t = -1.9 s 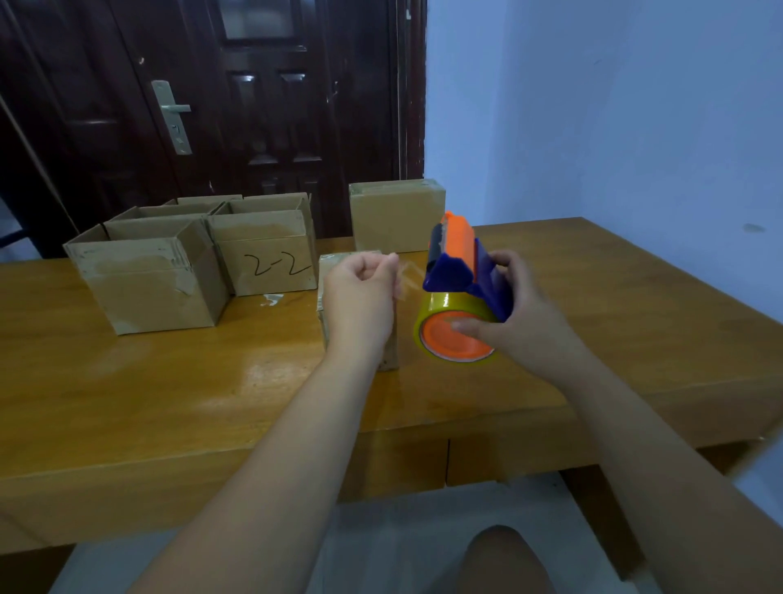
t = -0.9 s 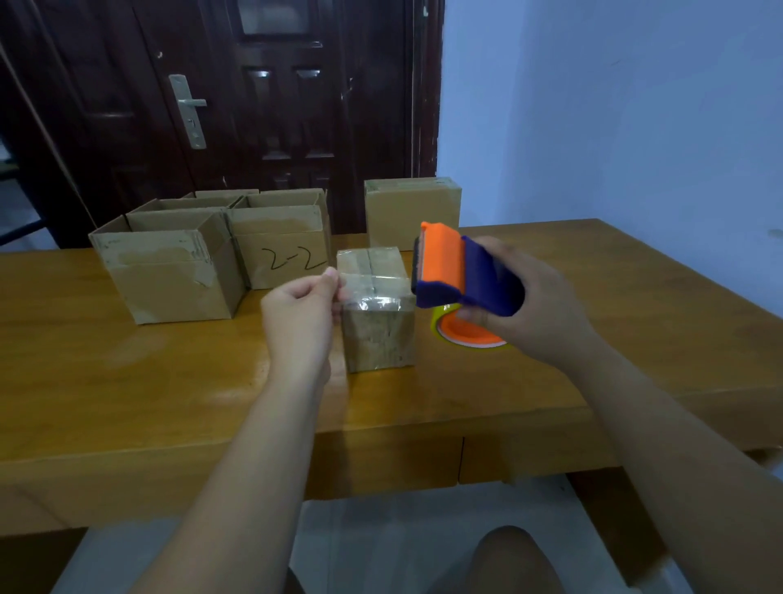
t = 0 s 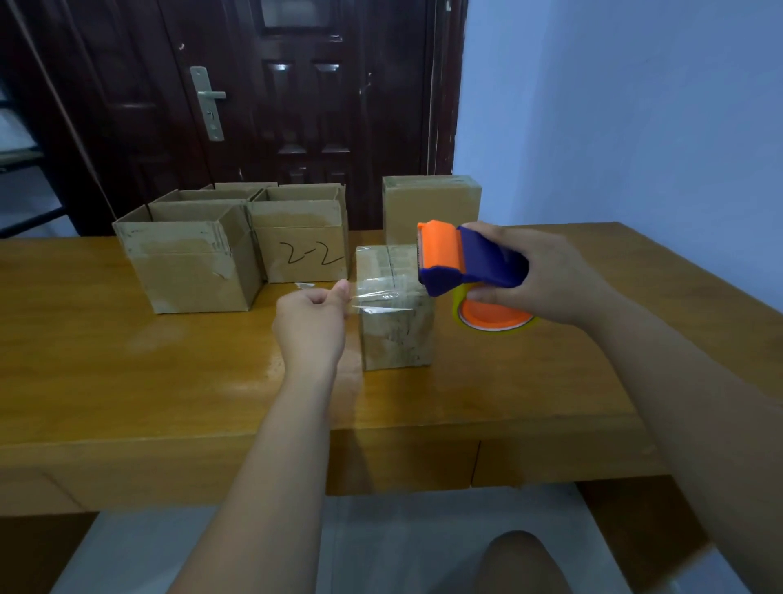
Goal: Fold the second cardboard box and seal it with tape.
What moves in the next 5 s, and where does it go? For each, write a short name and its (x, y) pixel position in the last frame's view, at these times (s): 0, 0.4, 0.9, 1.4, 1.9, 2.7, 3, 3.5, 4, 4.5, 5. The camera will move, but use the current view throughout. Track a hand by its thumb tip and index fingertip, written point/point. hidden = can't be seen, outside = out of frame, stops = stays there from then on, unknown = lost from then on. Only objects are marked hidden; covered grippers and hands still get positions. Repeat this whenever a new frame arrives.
blue and orange tape dispenser: (480, 277) (480, 282) (469, 302) (465, 307) (458, 311) (456, 307) (486, 310) (488, 333) (485, 316) (488, 342) (498, 340)
small taped cardboard box: (395, 307) (395, 307) (395, 307) (395, 307) (386, 304) (370, 304) (371, 303) (373, 302) (371, 301) (374, 300) (392, 301)
left hand: (342, 276)/(356, 303) (346, 283)/(355, 311) (348, 284)/(357, 305) (361, 297)/(370, 309) (371, 337)/(353, 289) (374, 306)/(375, 288) (373, 307)/(373, 291) (371, 305)/(375, 284) (399, 347)/(407, 280) (418, 353)/(410, 308) (429, 330)/(406, 323)
right hand: (467, 294)/(461, 223) (468, 295)/(458, 233) (462, 307)/(453, 254) (456, 308)/(452, 260) (446, 306)/(451, 263) (446, 314)/(443, 244) (478, 308)/(476, 239) (467, 336)/(453, 270) (444, 312)/(422, 267) (462, 345)/(469, 341) unknown

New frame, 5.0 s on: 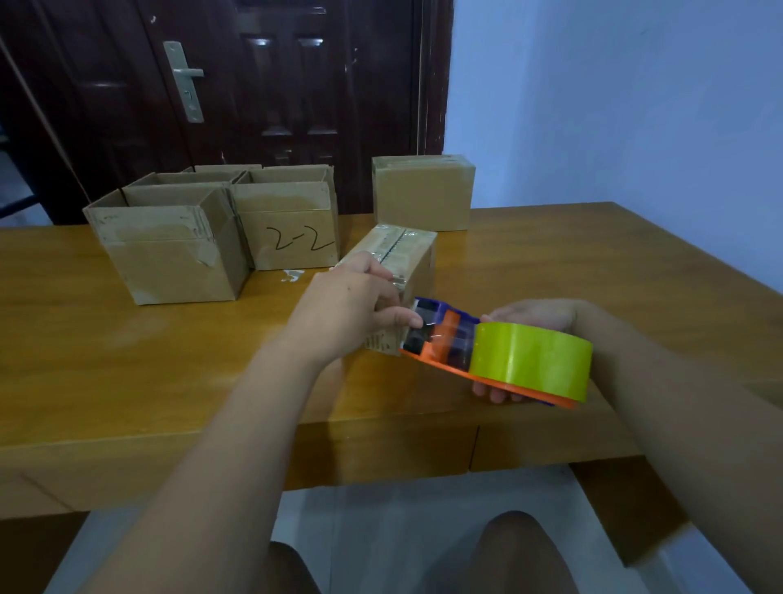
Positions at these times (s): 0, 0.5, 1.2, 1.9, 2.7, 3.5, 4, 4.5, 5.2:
small taped cardboard box: (387, 287) (395, 287) (383, 287) (372, 292) stops
left hand: (426, 315)/(402, 309) (394, 306)/(385, 287) (391, 281)/(398, 268) (384, 301)/(375, 289) (328, 301)/(329, 264) (351, 309)/(354, 265) (358, 272)/(359, 270) (351, 303)/(352, 264) (362, 292)/(355, 275)

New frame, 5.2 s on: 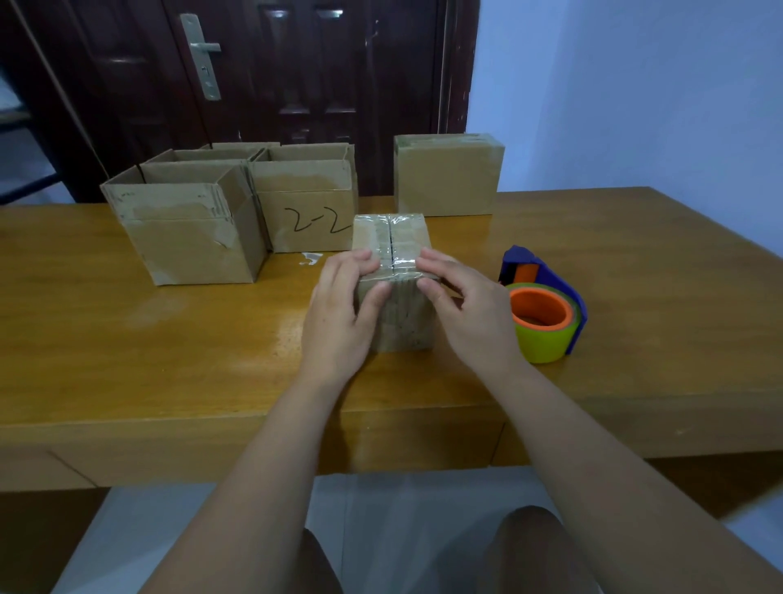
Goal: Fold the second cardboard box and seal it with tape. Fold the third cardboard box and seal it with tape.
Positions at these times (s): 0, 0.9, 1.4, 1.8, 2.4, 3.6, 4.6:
small taped cardboard box: (393, 282) (346, 303) (348, 297) (378, 187) (464, 184) (448, 197) (448, 197)
cardboard box marked 2-2: (306, 200) (306, 200) (306, 200) (306, 200) (306, 200) (327, 191) (343, 270)
left hand: (387, 278)/(379, 260) (282, 253)/(253, 242) (271, 239)/(264, 242) (332, 185)/(313, 179) (430, 176)/(425, 169) (353, 189)/(365, 183) (304, 227)/(319, 243)
right hand: (423, 275)/(418, 253) (410, 279)/(405, 249) (383, 296)/(412, 267) (438, 184)/(450, 150) (509, 173)/(505, 163) (401, 193)/(397, 152) (390, 256)/(394, 264)

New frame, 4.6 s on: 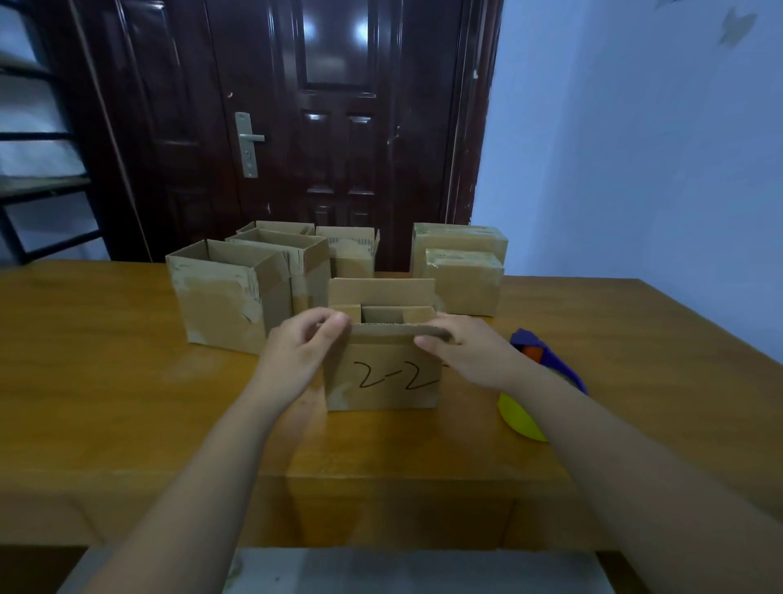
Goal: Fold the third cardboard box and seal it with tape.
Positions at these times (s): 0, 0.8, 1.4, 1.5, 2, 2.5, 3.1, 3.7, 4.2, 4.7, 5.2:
blue and orange tape dispenser: (540, 382) (540, 382) (540, 382) (540, 382) (534, 384) (497, 347) (471, 274) (395, 282) (396, 281) (403, 271) (382, 274)
cardboard box marked 2-2: (383, 349) (380, 359) (380, 365) (380, 364) (380, 364) (388, 370) (398, 379) stops
left hand: (351, 310)/(356, 321) (346, 332)/(317, 305) (407, 349)/(381, 329) (404, 351)/(379, 330) (403, 352)/(381, 340) (409, 340)/(395, 340) (400, 292)/(405, 302) (372, 274)/(375, 282) (349, 293)/(360, 298) (333, 289)/(348, 293) (322, 308)/(340, 329)
right hand: (416, 335)/(416, 341) (427, 326)/(436, 290) (429, 321)/(413, 319) (476, 318)/(461, 297) (538, 388)/(541, 390) (494, 351)/(472, 347) (471, 280)/(475, 267) (404, 292)/(395, 227) (390, 298)/(386, 231) (413, 278)/(423, 237) (384, 277)/(404, 233)

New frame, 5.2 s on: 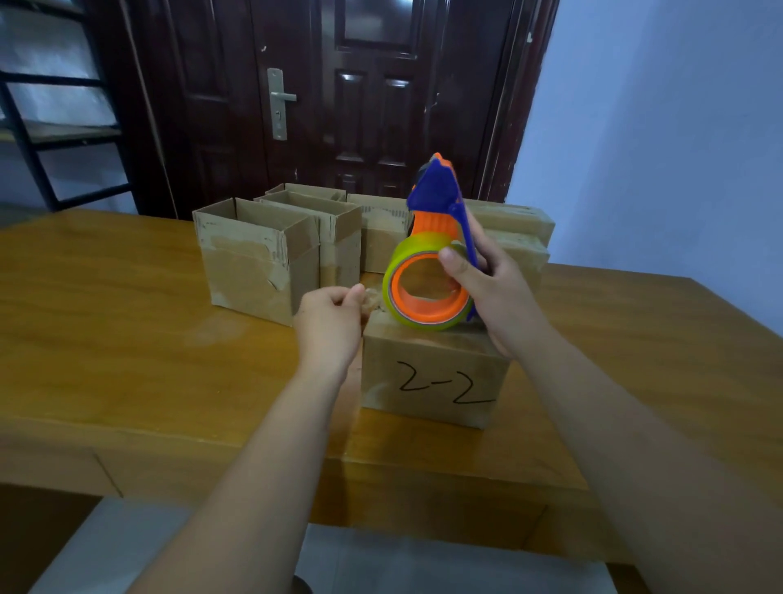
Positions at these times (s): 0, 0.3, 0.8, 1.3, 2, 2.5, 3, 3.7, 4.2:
blue and orange tape dispenser: (432, 247) (435, 252) (429, 253) (430, 252) (433, 254) (436, 252) (502, 279) (546, 286) (594, 311)
cardboard box marked 2-2: (433, 366) (433, 366) (433, 366) (434, 367) (432, 367) (436, 364) (451, 365) (457, 366) (468, 373)
left hand: (355, 281)/(373, 305) (362, 286)/(379, 312) (365, 295)/(383, 319) (354, 333)/(350, 320) (435, 301)/(373, 251) (414, 303)/(398, 278) (421, 311)/(415, 275) (419, 311)/(417, 281) (427, 313)/(427, 284)
right hand: (432, 251)/(453, 204) (446, 260)/(460, 212) (433, 275)/(457, 215) (434, 275)/(458, 213) (435, 274)/(460, 217) (433, 253)/(444, 194) (487, 274)/(469, 215) (525, 278)/(504, 218) (566, 302)/(539, 236)

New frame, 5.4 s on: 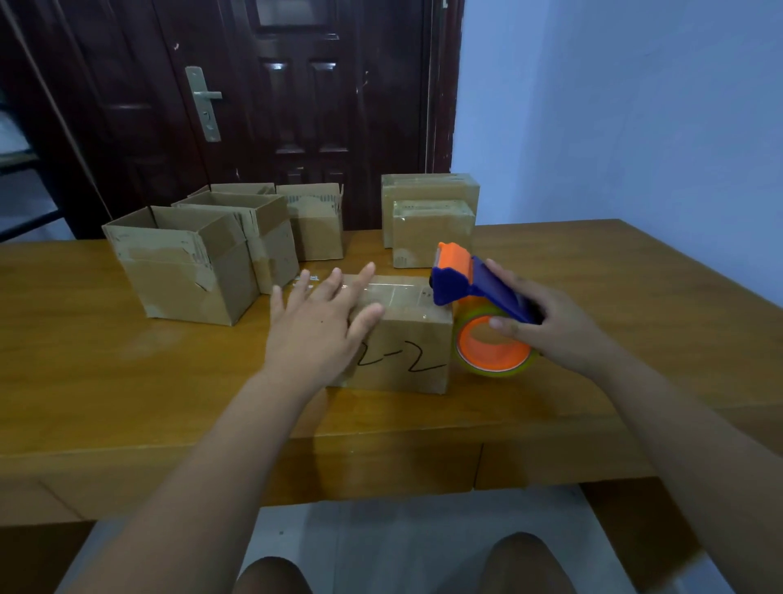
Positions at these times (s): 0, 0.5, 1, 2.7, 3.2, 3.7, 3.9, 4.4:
blue and orange tape dispenser: (486, 311) (439, 307) (441, 291) (471, 347) (483, 368) (491, 328) (486, 320) (479, 304)
cardboard box marked 2-2: (385, 336) (338, 334) (323, 333) (318, 325) (319, 326) (355, 317) (364, 318) (361, 311)
left hand: (376, 299)/(365, 262) (425, 327)/(391, 276) (403, 321)/(381, 267) (403, 362)/(384, 318) (383, 307)/(387, 278) (378, 308)/(399, 283) (403, 304)/(402, 291) (373, 298)/(395, 281)
right hand: (486, 323)/(481, 261) (442, 316)/(437, 252) (432, 291)/(438, 222) (433, 343)/(442, 340) (475, 340)/(442, 362) (487, 289)/(455, 302) (499, 303)/(456, 308) (471, 272)/(466, 293)

